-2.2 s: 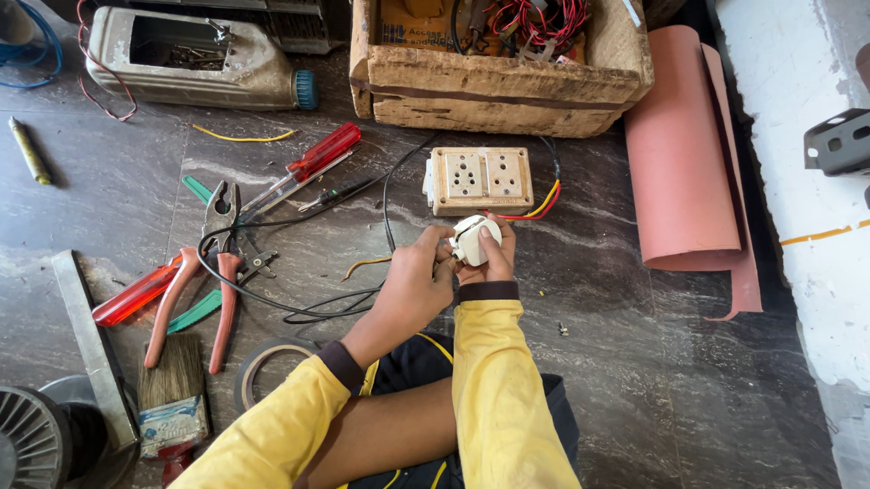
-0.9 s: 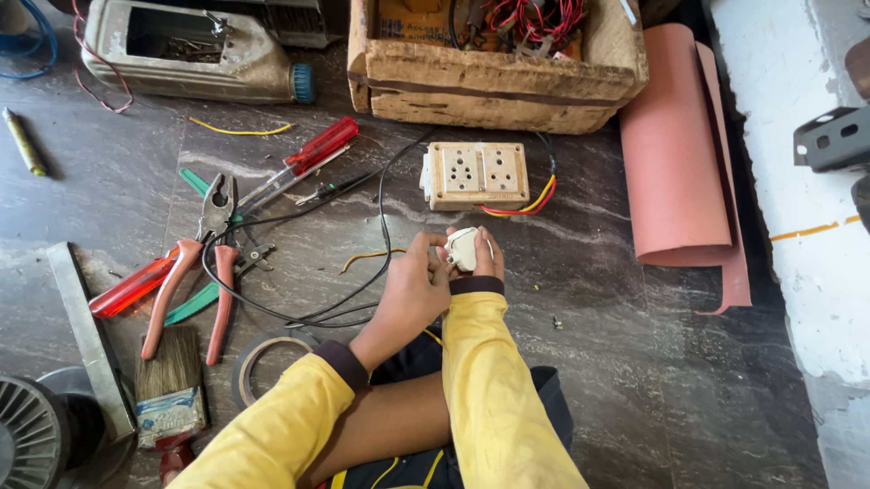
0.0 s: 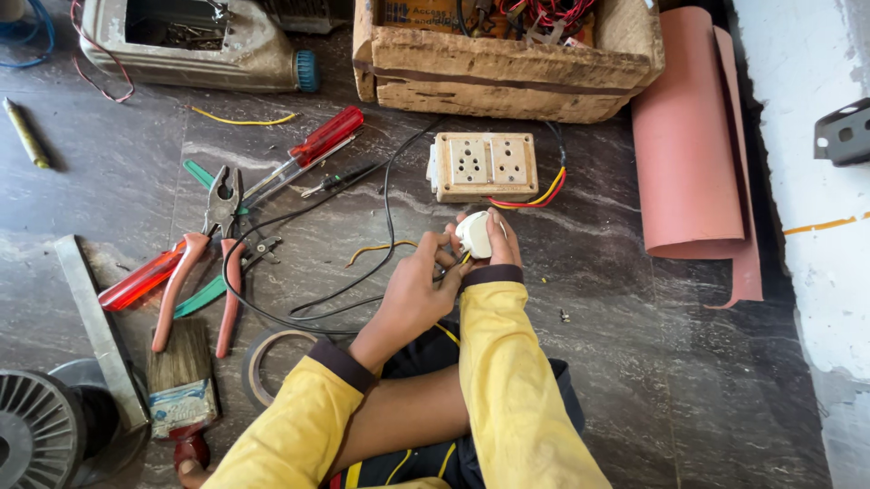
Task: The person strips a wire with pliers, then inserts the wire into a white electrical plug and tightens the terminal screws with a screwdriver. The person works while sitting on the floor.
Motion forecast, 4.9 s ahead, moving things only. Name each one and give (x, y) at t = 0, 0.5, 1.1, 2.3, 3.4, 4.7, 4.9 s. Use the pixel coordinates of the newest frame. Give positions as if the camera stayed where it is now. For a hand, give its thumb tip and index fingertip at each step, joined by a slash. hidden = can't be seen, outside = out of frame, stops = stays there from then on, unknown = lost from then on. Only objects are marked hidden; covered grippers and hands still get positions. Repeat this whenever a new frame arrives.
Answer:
white plug body: (473, 236) (459, 235) (463, 239) (461, 250) (460, 251) (465, 222) (470, 215)
white plug cover: (476, 232) (458, 218) (459, 214) (460, 248) (441, 257) (312, 199) (312, 199)
left hand: (463, 269)/(449, 246) (436, 260)/(434, 239) (447, 262)/(447, 251) (446, 278)/(450, 271) (452, 279)/(446, 256) (454, 249)/(450, 229) (458, 242)/(453, 221)
right hand: (497, 215)/(487, 207) (476, 215)/(472, 205) (480, 218)/(474, 212) (475, 227)/(469, 222) (479, 224)/(469, 214) (470, 239)/(479, 204) (475, 228)/(483, 195)

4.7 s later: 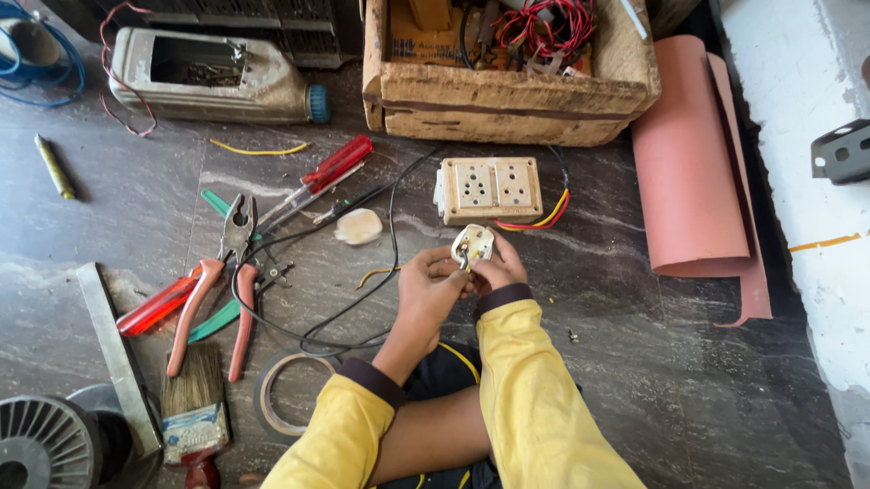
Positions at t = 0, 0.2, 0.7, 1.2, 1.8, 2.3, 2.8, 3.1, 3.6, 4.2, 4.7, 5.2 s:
white plug body: (473, 246) (477, 239) (472, 235) (474, 235) (463, 236) (469, 239) (471, 238) (477, 232) (477, 236) (481, 238) (485, 233) (499, 232)
white plug cover: (359, 227) (359, 227) (359, 227) (359, 227) (359, 227) (359, 227) (359, 227) (359, 227) (359, 227) (378, 237) (389, 244) hidden
black cable: (340, 314) (342, 311) (336, 308) (337, 309) (341, 311) (342, 311) (300, 341) (300, 336) (303, 346) (400, 323) (405, 322) (412, 320)
left hand: (463, 273)/(459, 253) (467, 265)/(462, 245) (460, 265)/(454, 242) (461, 265)/(456, 241) (455, 262)/(450, 247) (451, 273)/(453, 252) (462, 226)/(470, 215) (462, 218)/(470, 211) (461, 225)/(467, 217) (403, 237)/(402, 211) (385, 261)/(383, 229) (394, 261)/(398, 234)
right hand: (478, 261)/(486, 228) (483, 251)/(490, 219) (477, 248)/(494, 220) (476, 248)/(500, 219) (463, 258)/(454, 249) (465, 259)/(457, 252) (468, 259)/(461, 247) (477, 256)/(469, 246) (485, 263)/(476, 249) (485, 261)/(478, 253) (481, 255)/(480, 246) (495, 254)/(496, 245)

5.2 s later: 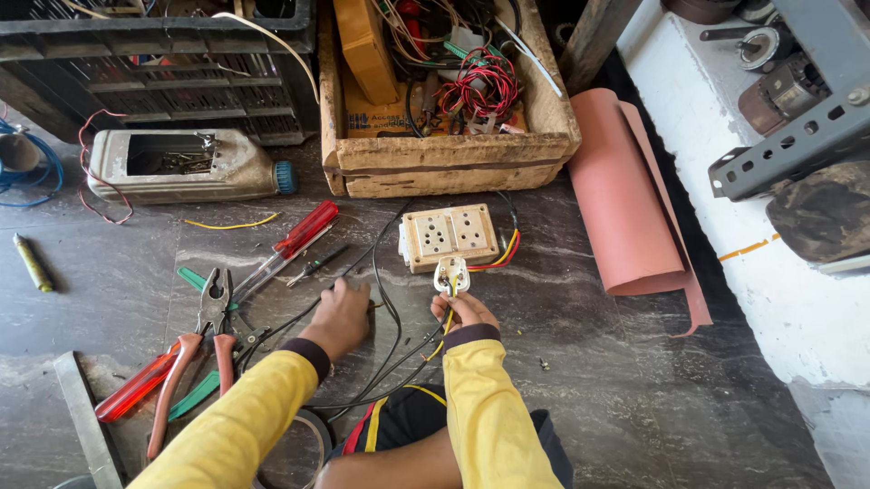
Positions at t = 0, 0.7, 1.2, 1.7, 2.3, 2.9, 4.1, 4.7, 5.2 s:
white plug body: (451, 276) (453, 274) (454, 270) (457, 278) (462, 279) (461, 282) (456, 288) (448, 288) (438, 291)
white plug cover: hidden hidden (402, 268) (470, 258) (490, 267) (490, 269) (485, 275) (471, 279) (455, 284)
black cable: (381, 367) (393, 351) (392, 358) (385, 368) (387, 371) (387, 371) (385, 374) (381, 374) (377, 375)
left hand: (360, 314)/(361, 289) (385, 334)/(382, 275) (400, 280)/(380, 267) (469, 262)/(456, 242) (475, 273)/(468, 253) (475, 274)/(467, 250) (475, 276)/(463, 256) (457, 278)/(450, 259) (449, 276)/(445, 273)
right hand: (450, 296)/(450, 288) (452, 295)/(451, 288) (454, 291)/(453, 282) (454, 294)/(454, 283) (456, 297)/(460, 287) (456, 297)/(458, 286) (450, 300)/(449, 287) (445, 302)/(445, 285) (437, 308)/(432, 288)

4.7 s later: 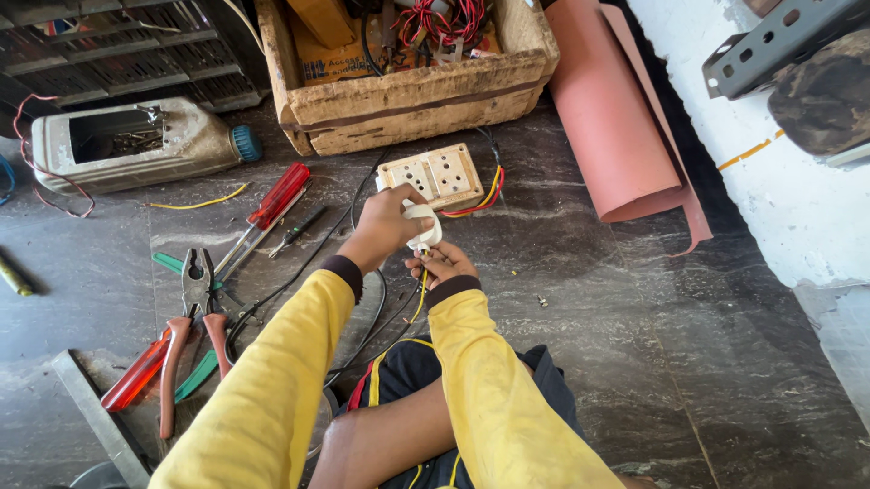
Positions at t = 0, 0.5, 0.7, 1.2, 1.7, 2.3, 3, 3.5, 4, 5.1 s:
white plug body: (426, 236) (416, 241) (417, 241) (410, 248) (417, 243) hidden hidden (408, 267) (427, 243) (428, 250)
white plug cover: (421, 219) (413, 225) (413, 225) (410, 240) (415, 234) hidden hidden hidden hidden hidden
black cable: (367, 333) (364, 334) (365, 333) (362, 332) (370, 318) (259, 366) (235, 347) (340, 347) (235, 320) (236, 330)
left hand: (431, 224)/(422, 205) (423, 223)/(420, 221) (423, 223)/(421, 219) (416, 225)/(420, 226) (424, 218)/(420, 214) (442, 243)/(422, 231) (426, 237)/(421, 237) (397, 255)/(408, 246) (429, 228)/(408, 209) (385, 262)/(391, 246)
right hand: (424, 252)/(422, 234) (416, 259)/(410, 239) (417, 260)/(410, 239) (413, 256)/(403, 242) (443, 246)/(416, 249) (422, 240)/(432, 222) (408, 260)/(407, 260) (404, 256)/(406, 245) (433, 239)/(427, 227) (432, 250)/(436, 238)

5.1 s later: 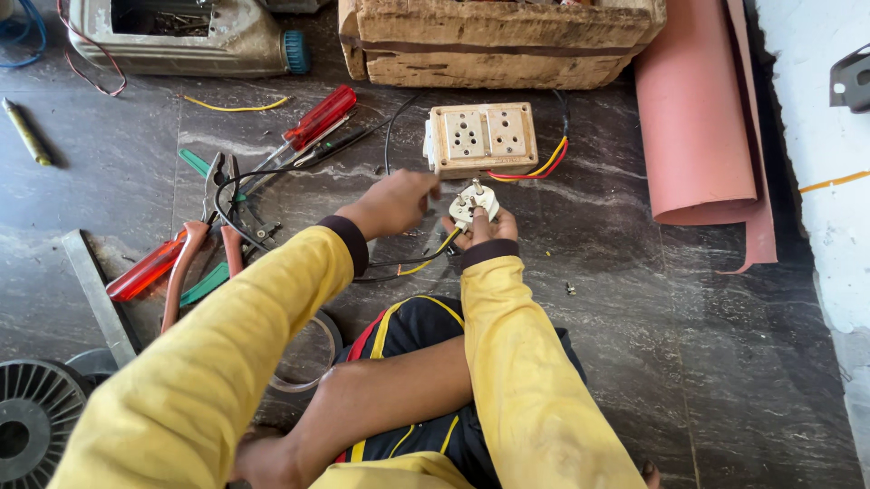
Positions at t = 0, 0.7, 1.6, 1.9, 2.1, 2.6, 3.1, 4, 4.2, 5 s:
white plug body: (474, 208) (491, 211) (474, 209) (474, 209) (470, 209) (461, 199) (451, 199) (451, 207) (453, 207) (451, 216)
black cable: (258, 246) (267, 250) (251, 259) (253, 259) (251, 260) (250, 249) (251, 246) (249, 248) (251, 252) (349, 288)
left hand: (430, 209)/(440, 193) (445, 244)/(452, 232) (414, 244)/(440, 212) (415, 234)/(440, 212) (412, 238)/(439, 210) (425, 191)/(441, 164) (437, 183)/(443, 172) (416, 211)/(428, 198) (407, 225)/(425, 208) (446, 198)/(470, 188)
right hand: (480, 208)/(486, 196) (496, 218)/(506, 204) (479, 219)/(490, 201) (477, 220)/(489, 200) (474, 218)/(485, 199) (467, 208)/(471, 190) (462, 205)/(459, 187) (461, 210)/(460, 191) (464, 210)/(462, 194) (460, 204)/(457, 190)

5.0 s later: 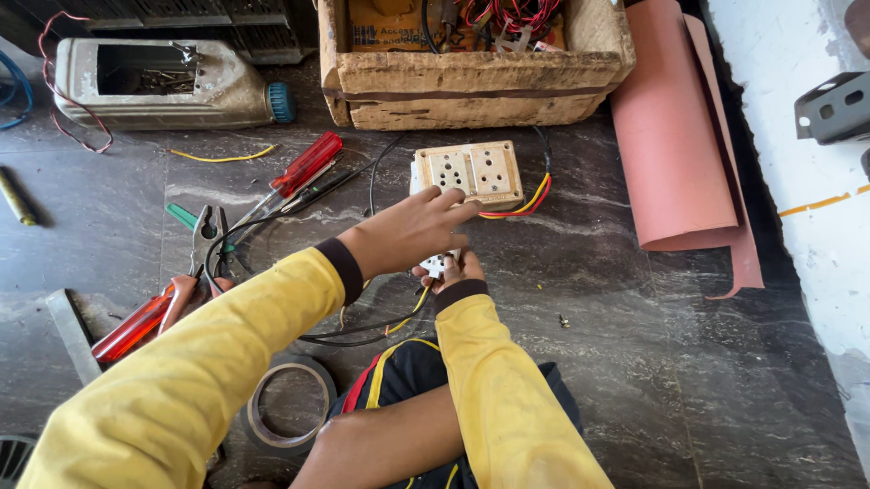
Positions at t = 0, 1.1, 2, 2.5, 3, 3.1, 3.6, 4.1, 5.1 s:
white plug body: (439, 262) (430, 246) stops
red-handled screwdriver: (292, 175) (291, 161) (366, 179) (361, 191) stops
black cable: (340, 341) (306, 333) (317, 337) stops
left hand: (431, 254)/(455, 243) (296, 171)/(275, 144) (354, 191)/(320, 116) (352, 199)/(327, 140) (354, 200)/(331, 144) (354, 200)/(329, 142) (359, 197)/(338, 140) stops

